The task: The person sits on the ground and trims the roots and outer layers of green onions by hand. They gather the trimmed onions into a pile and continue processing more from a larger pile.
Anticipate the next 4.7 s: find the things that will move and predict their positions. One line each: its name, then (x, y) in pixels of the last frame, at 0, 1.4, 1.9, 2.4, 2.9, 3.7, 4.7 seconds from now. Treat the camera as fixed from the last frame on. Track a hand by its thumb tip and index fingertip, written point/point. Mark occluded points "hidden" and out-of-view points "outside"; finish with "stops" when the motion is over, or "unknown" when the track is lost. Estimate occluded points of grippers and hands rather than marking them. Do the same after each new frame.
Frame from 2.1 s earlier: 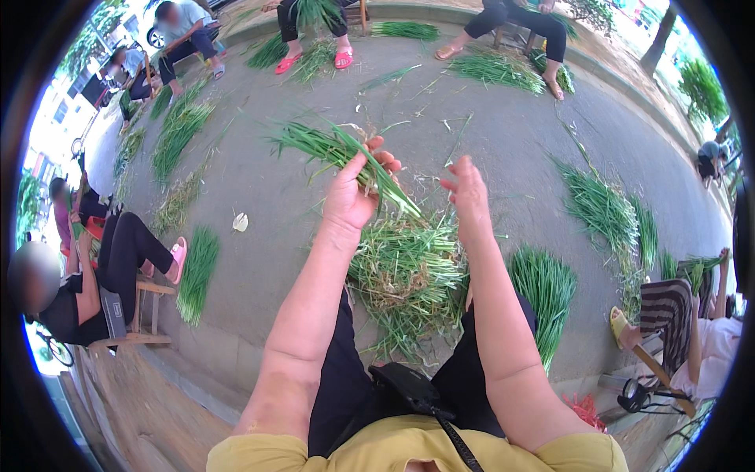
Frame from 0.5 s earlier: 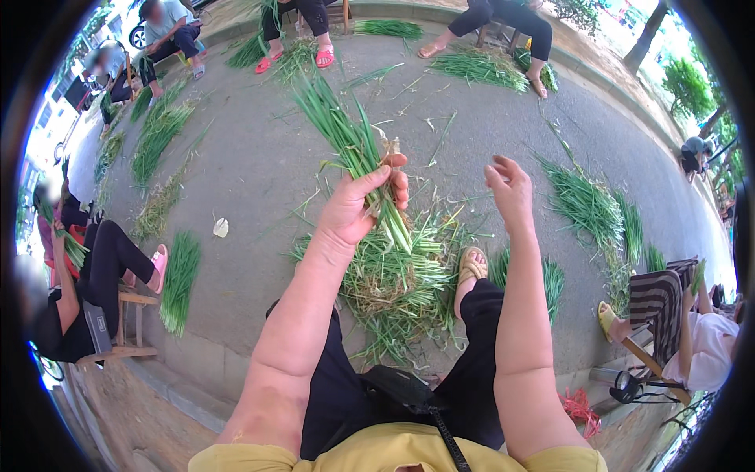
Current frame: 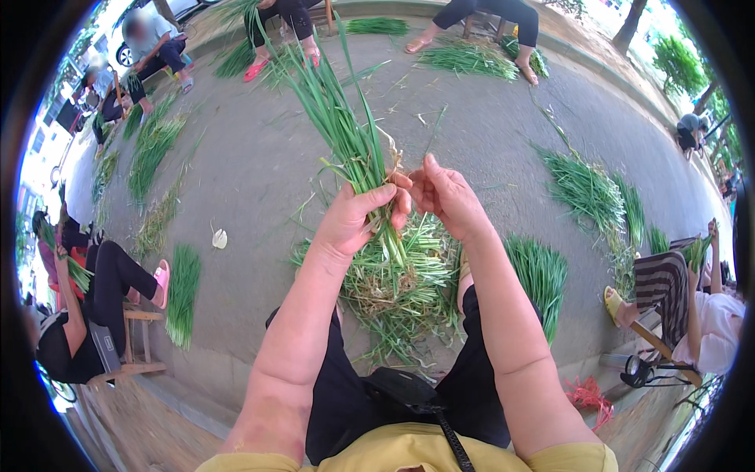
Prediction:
bunch of green onions: (356, 159) (319, 154) (320, 150) (361, 160) (357, 154) (328, 157) (351, 156)
left hand: (392, 186)/(407, 183) (347, 163)/(360, 154) (351, 164)/(364, 156) (391, 179)/(401, 176) (389, 178)/(399, 173) (352, 163)/(364, 158) (381, 172)/(391, 166)
right hand: (428, 158)/(403, 179) (532, 140)/(526, 141) (489, 188)/(504, 174) (420, 169)/(416, 143) (439, 158)/(430, 157) (547, 138)/(539, 130) (426, 170)/(420, 146)

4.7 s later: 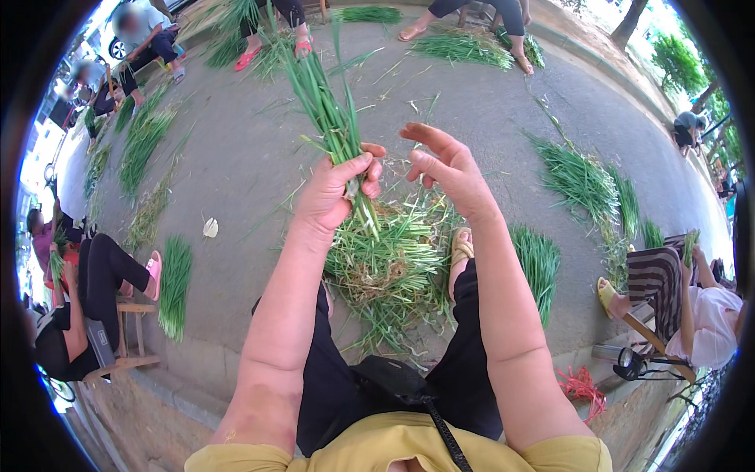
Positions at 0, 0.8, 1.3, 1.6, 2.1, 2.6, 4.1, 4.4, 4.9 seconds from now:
bunch of green onions: (339, 139) (326, 141) (318, 148) (316, 147) (324, 146) (318, 152) (318, 150) (321, 156) (303, 161)
left hand: (369, 155)/(379, 150) (357, 146)/(369, 144) (336, 139)/(352, 135) (330, 134)/(345, 130) (338, 137)/(353, 132) (324, 135)/(338, 130) (355, 139)/(365, 133) (348, 142)/(352, 133) (350, 135)/(353, 124)
right hand: (415, 153)/(410, 129) (446, 143)/(436, 144) (507, 129)/(507, 125) (477, 143)/(488, 129) (383, 183)/(383, 177) (419, 157)/(415, 157) (397, 169)/(396, 173) (455, 141)/(451, 135) (385, 175)/(388, 170)

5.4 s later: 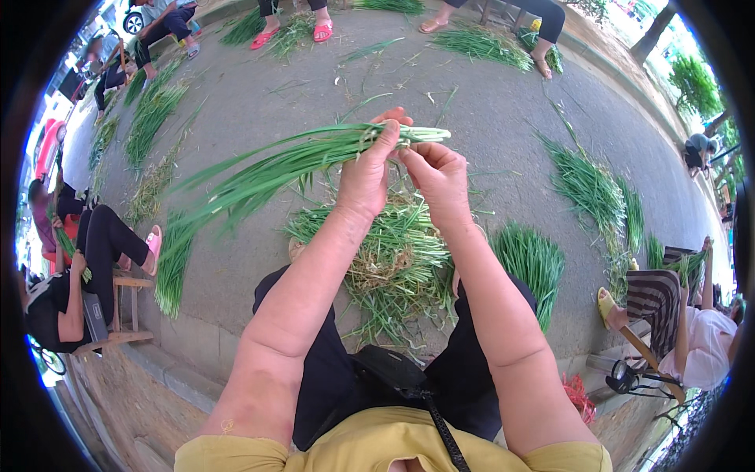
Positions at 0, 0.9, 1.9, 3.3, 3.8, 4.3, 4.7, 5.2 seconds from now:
bunch of green onions: (324, 150) (331, 135) (382, 130) (358, 128) (371, 124) (370, 125) (366, 124) (378, 126)
left hand: (393, 123)/(396, 110) (368, 131)/(366, 105) (427, 182)/(436, 166) (407, 169)/(419, 140) (416, 173)/(430, 144) (413, 173)/(422, 136) (411, 171)/(420, 136) (414, 183)/(420, 167)
right hand: (402, 152)/(400, 159) (507, 144)/(518, 134) (425, 151)/(427, 145) (523, 149)/(530, 144) (422, 139)/(409, 155) (430, 143)/(427, 146) (492, 140)/(511, 124) (412, 170)/(405, 152)

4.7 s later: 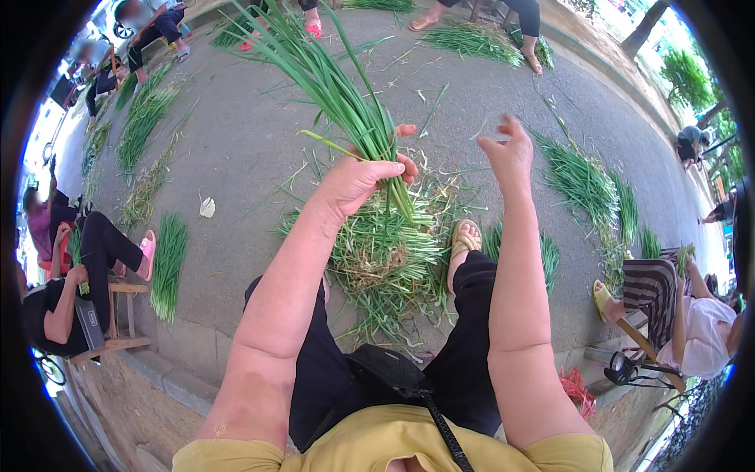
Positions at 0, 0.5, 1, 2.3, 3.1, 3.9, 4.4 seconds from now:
bunch of green onions: (357, 122) (369, 124) (373, 119) (324, 128) (307, 130) stops
left hand: (404, 167)/(411, 132) (407, 180)/(412, 163) (413, 176)/(418, 158) (373, 141)/(378, 122) (349, 149)/(334, 144) (343, 126)/(334, 114) (363, 127)/(357, 108)
right hand: (484, 135)/(502, 119) (404, 166)/(397, 148) (436, 132)/(435, 123) (398, 165)/(395, 170) (423, 137)/(416, 135) (478, 127)/(486, 112) (362, 185)/(370, 185)

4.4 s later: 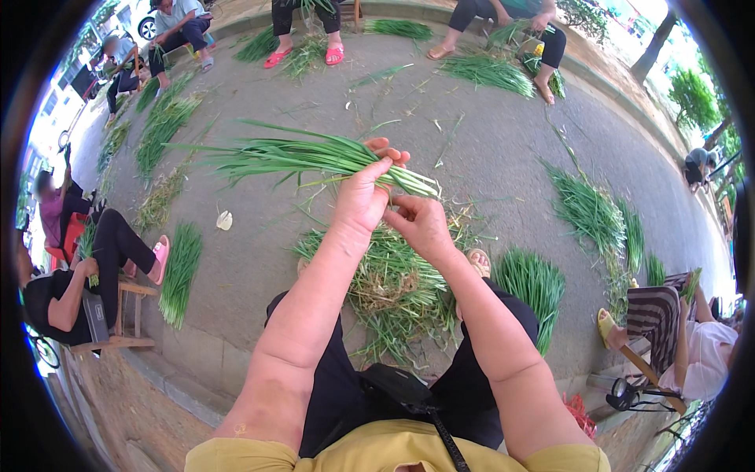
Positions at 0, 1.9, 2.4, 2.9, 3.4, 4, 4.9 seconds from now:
bunch of green onions: (333, 159) (326, 149) (323, 151) (325, 151) (384, 142) (443, 186) (479, 172)
single thin green leaf: hidden (402, 191) (447, 148) (511, 161) (456, 148) (373, 136) (373, 136)
left hand: (389, 159)/(384, 141) (380, 153)/(379, 135) (369, 148)/(368, 137) (354, 147)/(357, 135) (419, 188)/(426, 178) (407, 201)/(407, 178) (421, 189)/(411, 180)
right hand: (385, 213)/(392, 213) (424, 229)/(422, 227) (498, 165)/(484, 166) (508, 184)/(508, 189) (441, 182)/(440, 172) (445, 167)/(433, 163) (494, 150)/(479, 147)

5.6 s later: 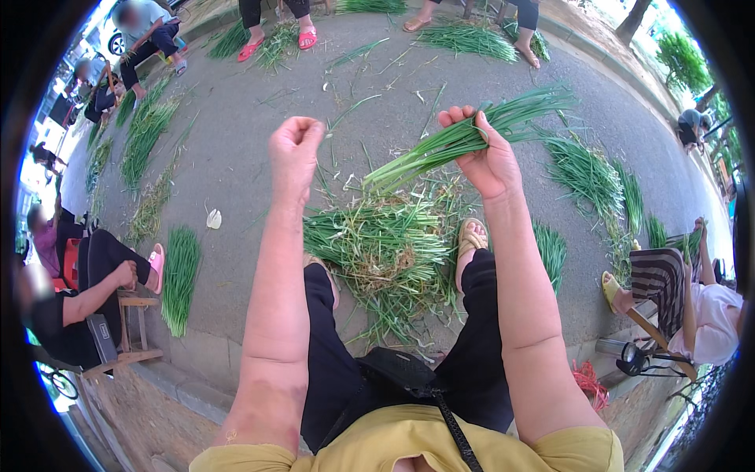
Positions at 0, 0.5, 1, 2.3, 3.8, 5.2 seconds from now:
bunch of green onions: (458, 139) (463, 137) (458, 144) (405, 134) (341, 121) (437, 143)
left hand: (322, 127)/(321, 123) (316, 117)/(315, 112) (427, 183)/(433, 187) (392, 141)/(393, 166) (347, 131)/(338, 119) (343, 129)/(371, 116)
right hand: (482, 112)/(467, 111) (485, 111)/(470, 109) (471, 115)/(446, 116) (440, 130)/(459, 108) (398, 195)/(413, 185) (424, 134)/(416, 126)

